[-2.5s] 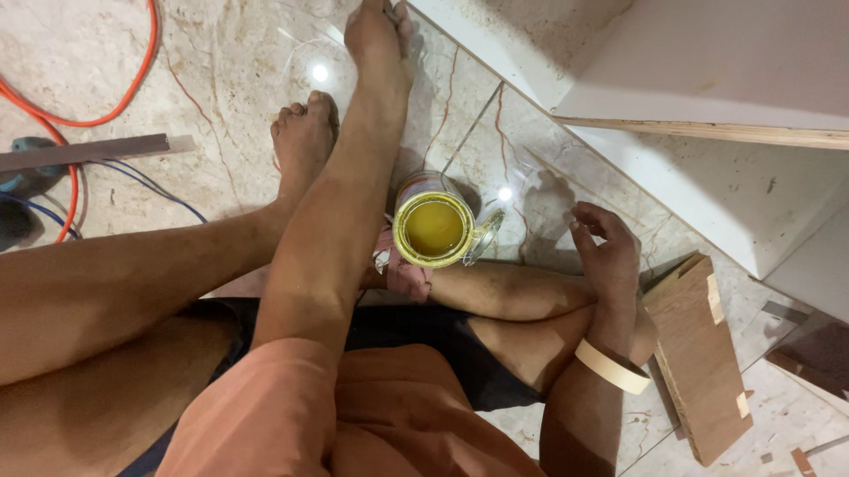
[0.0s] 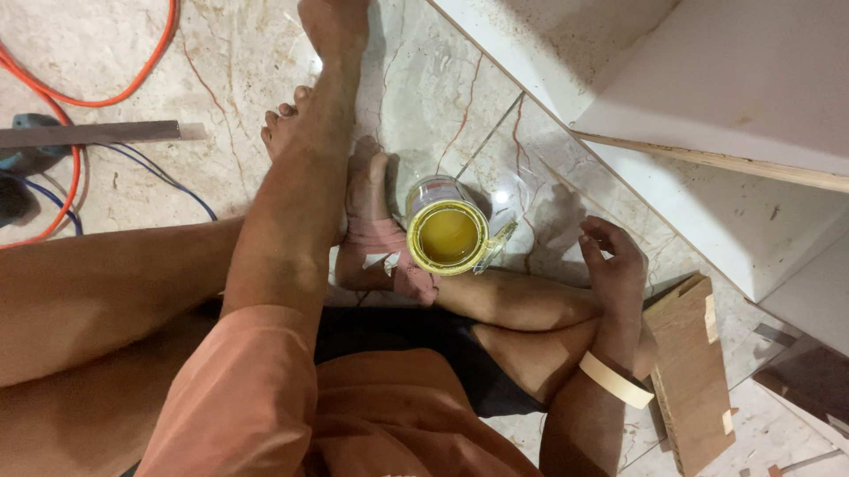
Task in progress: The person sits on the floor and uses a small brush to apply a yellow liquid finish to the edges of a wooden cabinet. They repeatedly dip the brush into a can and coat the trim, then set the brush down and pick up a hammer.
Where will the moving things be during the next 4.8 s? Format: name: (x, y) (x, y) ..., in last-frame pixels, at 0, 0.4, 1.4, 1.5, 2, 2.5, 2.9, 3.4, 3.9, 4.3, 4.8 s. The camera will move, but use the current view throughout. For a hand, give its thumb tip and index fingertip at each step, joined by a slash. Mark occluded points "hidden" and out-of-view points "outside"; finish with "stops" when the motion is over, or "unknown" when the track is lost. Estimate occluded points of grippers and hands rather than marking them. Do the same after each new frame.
flat metal spreader blade: hidden (423, 35) (455, 23) (441, 10) (520, 47) (546, 42) (546, 44) (661, 134) (629, 270) (603, 375) (533, 346)
left hand: outside (421, 60)/(423, 64) (451, 50)/(450, 55) (435, 29)/(433, 33) (500, 78)/(500, 78) (556, 74)/(547, 68) (549, 68)/(537, 62) (635, 152)/(630, 146) (596, 303)/(605, 296) (604, 369)/(593, 357) (530, 336)/(525, 329)
right hand: (585, 237)/(591, 217) (595, 262)/(603, 243) (645, 259)/(655, 240) (649, 258)/(660, 240) (668, 258)/(678, 238) (689, 271)/(696, 248) (705, 271)/(714, 247) (739, 281)/(749, 259) (757, 316)/(768, 296) (720, 359)/(732, 338) (691, 349)/(698, 329)

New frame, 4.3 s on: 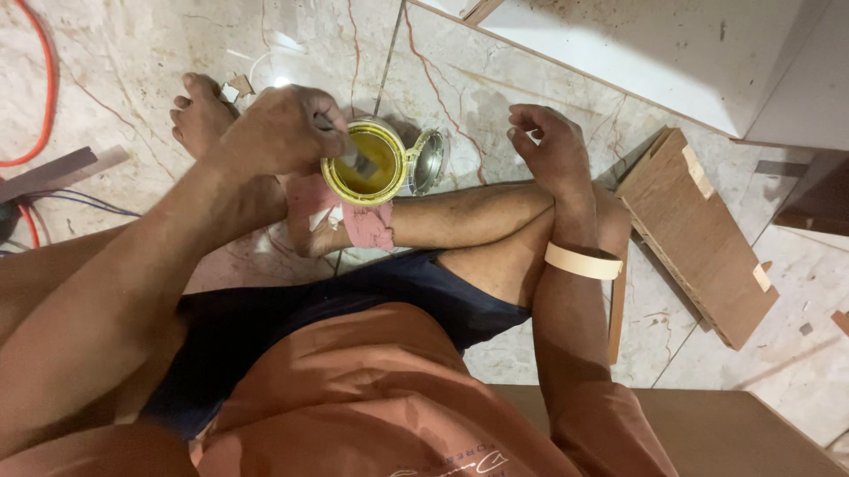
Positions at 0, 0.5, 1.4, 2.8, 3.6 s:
flat metal spreader blade: (353, 158) (294, 158) outside outside outside
left hand: (345, 148)/(335, 143) (281, 148)/(278, 144) outside outside outside
right hand: (513, 132)/(514, 107) (491, 136)/(492, 116) (457, 80)/(459, 58) (502, 80)/(503, 56) (492, 86)/(493, 62)

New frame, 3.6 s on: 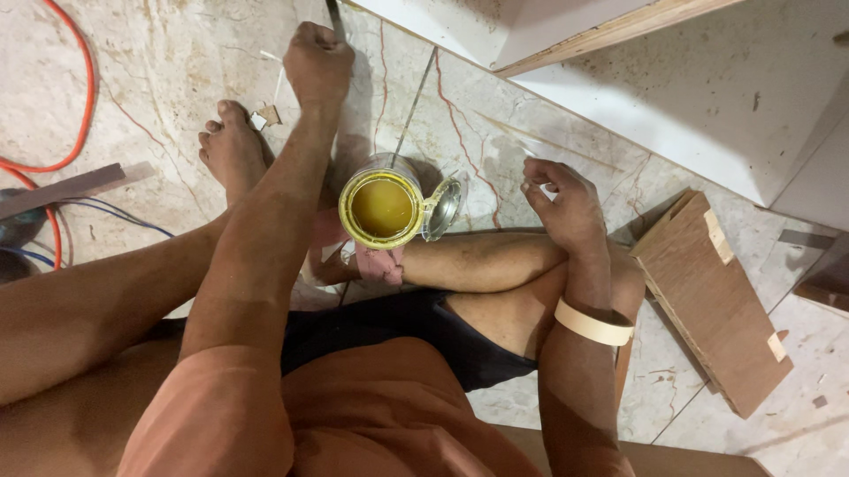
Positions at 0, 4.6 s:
right hand: (526, 186)/(530, 162) (473, 206)/(478, 188)

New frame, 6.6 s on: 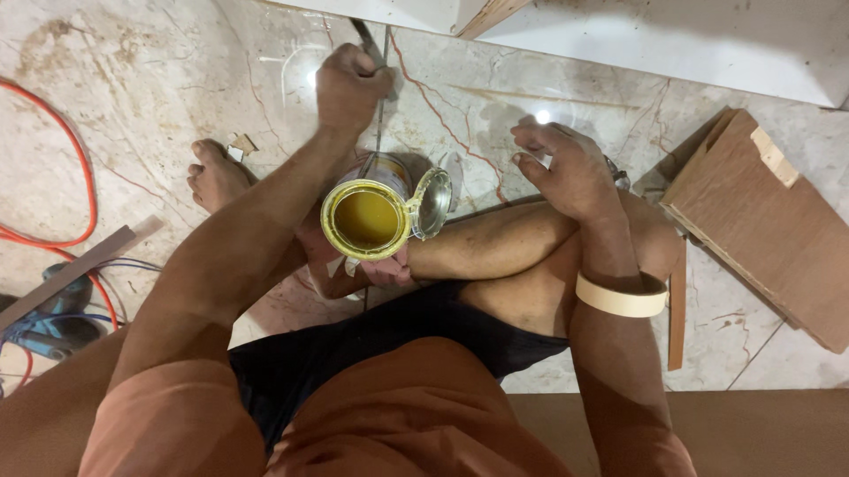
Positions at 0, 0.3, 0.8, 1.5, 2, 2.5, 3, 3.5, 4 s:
flat metal spreader blade: (367, 42) (389, 47) (373, 37) (370, 44) (376, 48) (362, 52) (220, 183) (167, 232) (211, 180)
open can of yellow liquid with attached lid: (366, 216) (366, 216) (366, 216) (366, 216) (366, 216) (366, 216) (332, 244) (269, 285) (305, 233)
left hand: (385, 70)/(376, 74) (403, 78)/(389, 79) (390, 58)/(378, 59) (368, 45)/(371, 47) (370, 49)/(378, 50) (354, 57)/(360, 61) (228, 202)/(231, 197) (184, 240)/(200, 228) (227, 197)/(234, 184)
right hand: (517, 161)/(520, 132) (513, 153)/(515, 125) (505, 158)/(508, 126) (503, 161)/(505, 131) (501, 164)/(504, 137) (498, 175)/(498, 150) (474, 223)/(472, 193) (331, 373)/(331, 330) (305, 310)/(347, 265)

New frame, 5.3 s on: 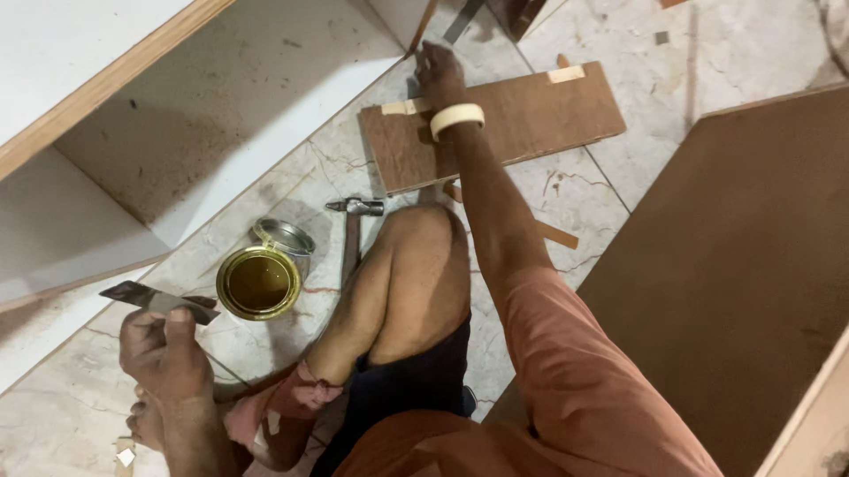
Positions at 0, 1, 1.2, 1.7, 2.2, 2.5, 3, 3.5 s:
flat metal spreader blade: (159, 301) (132, 258) (131, 258) (140, 250) (146, 238) (150, 233) (149, 222) (138, 230)
left hand: (176, 309)/(171, 314) (154, 270)/(146, 268) (156, 272)/(147, 268) (165, 262)/(158, 259) (166, 252)/(158, 250) (174, 246)/(164, 245) (172, 232)/(167, 234) (163, 243)/(157, 240)
right hand: (417, 60)/(419, 38) (383, 27)/(385, 20) (383, 25)/(383, 19) (388, 33)/(384, 25) (382, 34)/(387, 27) (380, 27)/(381, 19) stops

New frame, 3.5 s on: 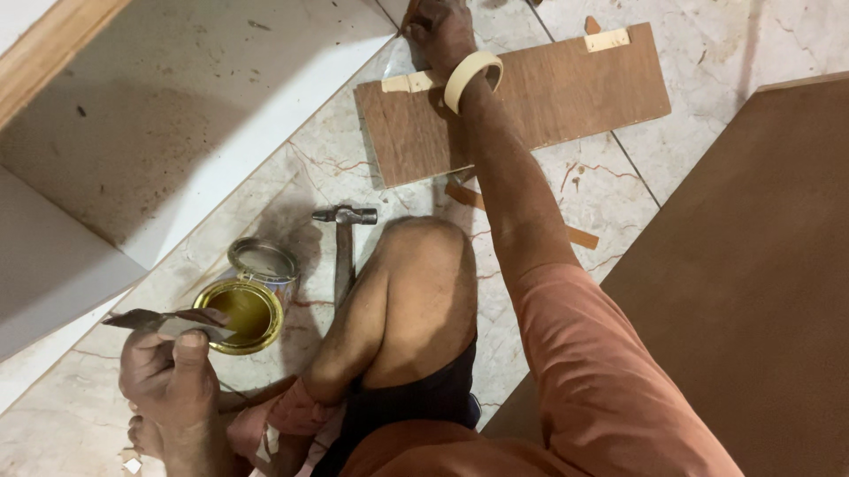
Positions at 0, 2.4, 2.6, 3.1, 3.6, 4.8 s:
flat metal spreader blade: (166, 323) hidden hidden (212, 365) (219, 381) (104, 323)
left hand: (195, 336)/(187, 328) (223, 367)/(217, 365) (232, 351)/(229, 353) (192, 373)/(186, 374) (195, 389)/(192, 387) (93, 342)/(95, 341)

